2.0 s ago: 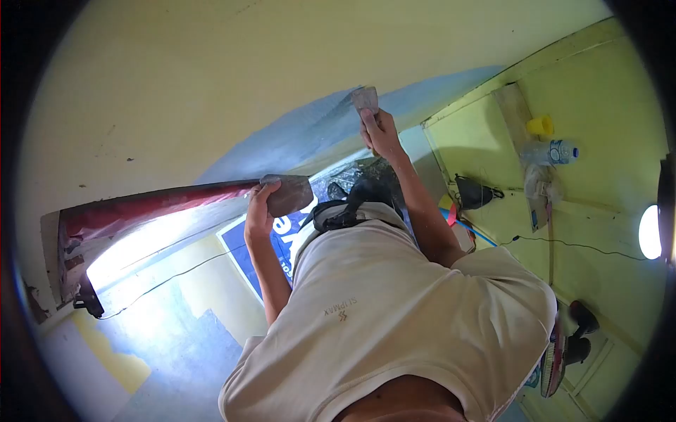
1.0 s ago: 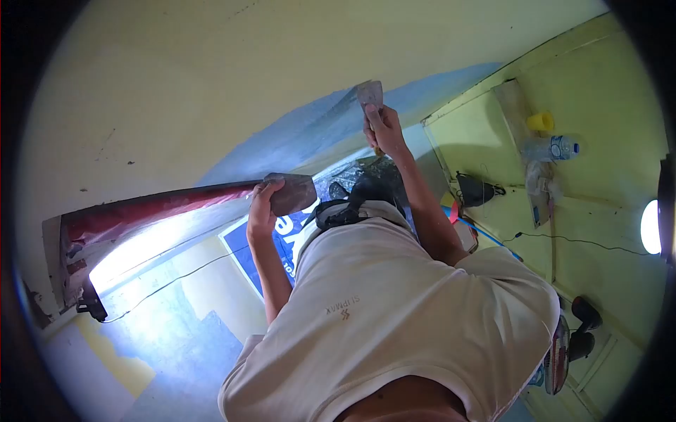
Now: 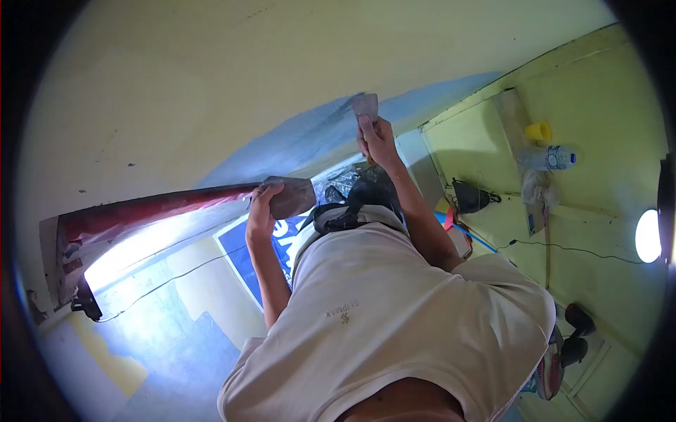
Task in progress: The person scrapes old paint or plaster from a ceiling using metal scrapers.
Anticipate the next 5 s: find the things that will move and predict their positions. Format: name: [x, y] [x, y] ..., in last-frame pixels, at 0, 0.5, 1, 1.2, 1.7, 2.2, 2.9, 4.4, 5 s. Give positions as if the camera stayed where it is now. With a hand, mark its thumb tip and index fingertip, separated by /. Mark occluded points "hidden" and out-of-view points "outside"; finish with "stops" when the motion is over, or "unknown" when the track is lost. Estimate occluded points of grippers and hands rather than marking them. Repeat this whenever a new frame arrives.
narrow metal scraper with handle: [367, 109] [359, 110] [350, 111] [349, 113] [371, 109] [364, 99] [350, 121] [356, 109] [356, 109]
wide metal scraper blade: [290, 196] [289, 192] [290, 191] [289, 192] [288, 193] [287, 194] [289, 189] [306, 175] [309, 181]
left hand: [278, 185]/[284, 184] [277, 182]/[281, 181] [279, 179]/[284, 178] [279, 181]/[282, 179] [276, 183]/[281, 182] [276, 184]/[281, 183] [278, 180]/[283, 180] [297, 163]/[299, 163] [299, 168]/[298, 168]
right hand: [364, 118]/[363, 135] [356, 119]/[356, 138] [350, 123]/[350, 143] [347, 123]/[349, 144] [372, 122]/[378, 116] [368, 109]/[380, 104] [358, 130]/[369, 124] [358, 118]/[353, 139] [356, 119]/[351, 141]

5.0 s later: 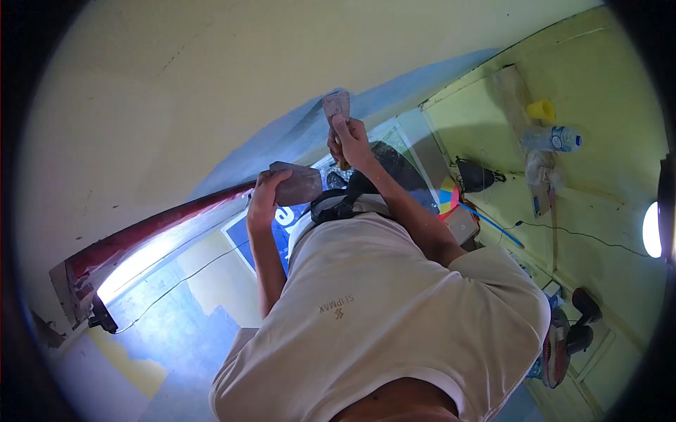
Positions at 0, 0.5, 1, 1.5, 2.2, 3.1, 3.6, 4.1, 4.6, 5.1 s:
narrow metal scraper with handle: [337, 105] [340, 105] [385, 115] [367, 102] stops
wide metal scraper blade: [297, 183] [303, 181] [326, 131] [313, 182] stops
left hand: [285, 171]/[285, 170] [294, 168]/[297, 168] [310, 126]/[314, 121] [299, 169]/[302, 169] [301, 178]/[302, 174] [300, 172]/[304, 170] [298, 175]/[301, 172] [300, 174]/[305, 173] [310, 177]/[308, 171] [310, 179]/[309, 173]
right hand: [337, 117]/[335, 139] [342, 118]/[343, 138] [387, 123]/[384, 135] [369, 108]/[367, 122] stops

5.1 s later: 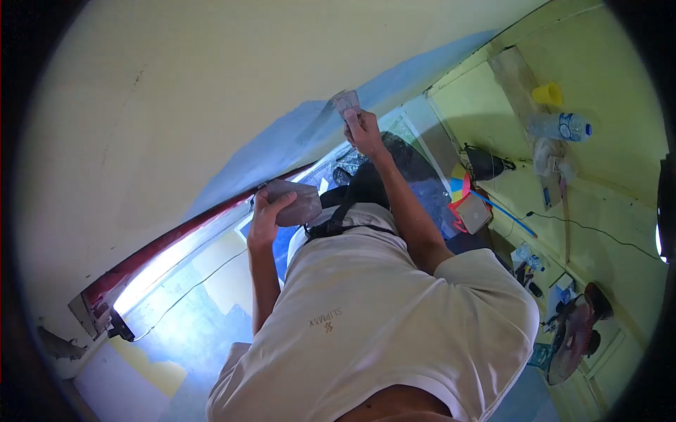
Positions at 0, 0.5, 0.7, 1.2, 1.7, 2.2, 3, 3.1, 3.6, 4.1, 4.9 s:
wide metal scraper blade: [295, 202] [294, 202] [294, 202] [291, 201] [290, 201] [287, 204] [278, 210] [278, 209] [283, 207] stops
left hand: [292, 196]/[292, 188] [292, 197]/[291, 189] [291, 195]/[289, 187] [289, 194]/[288, 186] [289, 194]/[287, 187] [283, 196]/[281, 188] [276, 205]/[275, 197] [275, 204]/[275, 196] [280, 201]/[279, 193] stops

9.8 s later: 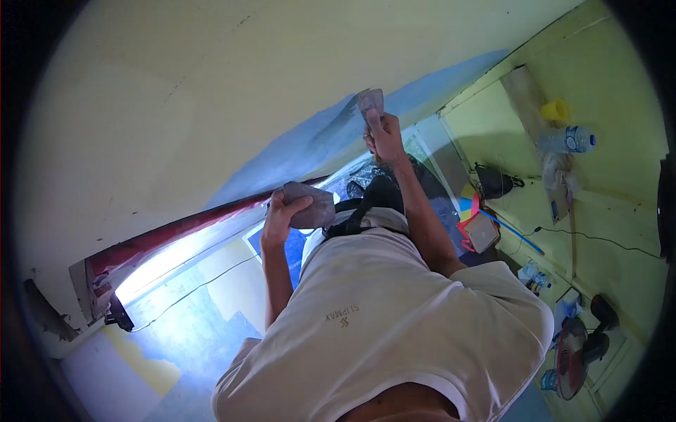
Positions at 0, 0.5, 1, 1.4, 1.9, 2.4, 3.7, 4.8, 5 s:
narrow metal scraper with handle: [371, 103] [368, 102] [350, 118] [325, 124] [326, 122] [385, 123] [395, 104] [386, 106] [392, 106]
wide metal scraper blade: [309, 205] [307, 205] [309, 199] [305, 199] [307, 194] [312, 180] [336, 169] stops
left hand: [307, 199]/[305, 191] [306, 199]/[304, 193] [305, 192]/[297, 185] [305, 193]/[303, 188] [307, 189]/[306, 186] [308, 175]/[310, 171] [334, 162]/[333, 161] [334, 169]/[332, 166] [335, 168]/[331, 166]
right hand: [371, 110]/[369, 132] [369, 112]/[368, 132] [358, 128]/[360, 149] [335, 136]/[339, 155] [333, 134]/[340, 152] [387, 129]/[385, 141] [395, 108]/[392, 122] [390, 114]/[386, 124] [391, 112]/[386, 123]

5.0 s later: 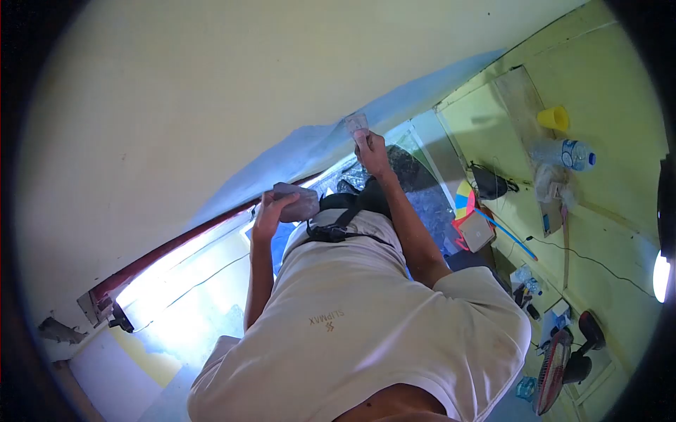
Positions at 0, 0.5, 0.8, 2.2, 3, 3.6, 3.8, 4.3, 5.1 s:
narrow metal scraper with handle: [357, 124] [357, 124] [354, 123] [351, 124] [353, 125] [351, 127] [342, 130] [351, 127] [348, 127]
wide metal scraper blade: [297, 202] [293, 200] [296, 201] [287, 201] [290, 202] [289, 198] [290, 198] [283, 201] [279, 216]
left hand: [294, 197]/[293, 192] [290, 193]/[291, 190] [292, 193]/[294, 191] [284, 195]/[283, 191] [287, 195]/[290, 194] [287, 192]/[289, 190] [287, 191]/[289, 189] [282, 196]/[285, 191] [275, 212]/[279, 204]

